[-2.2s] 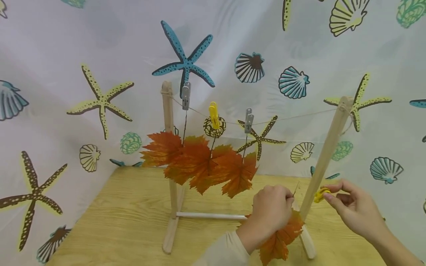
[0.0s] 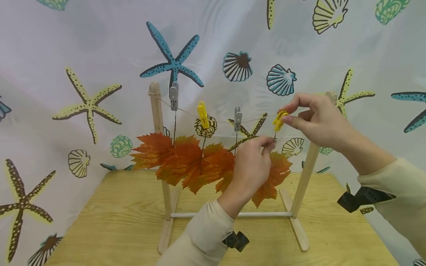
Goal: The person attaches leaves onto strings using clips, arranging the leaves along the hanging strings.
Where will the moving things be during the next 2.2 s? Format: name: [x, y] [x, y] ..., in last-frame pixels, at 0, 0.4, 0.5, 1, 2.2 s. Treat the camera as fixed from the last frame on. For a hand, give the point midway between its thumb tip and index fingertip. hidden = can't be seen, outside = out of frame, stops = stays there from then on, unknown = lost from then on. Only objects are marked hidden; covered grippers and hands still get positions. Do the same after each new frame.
orange maple leaf: [268, 174] [269, 170] [269, 167] [266, 166] [263, 164]
yellow plastic clothespin: [280, 120] [278, 113] [279, 107] [275, 107] [275, 112]
left hand: [258, 141] [259, 134] [258, 131] [257, 130] unknown
right hand: [266, 120] [265, 113] [264, 109] [258, 106] unknown

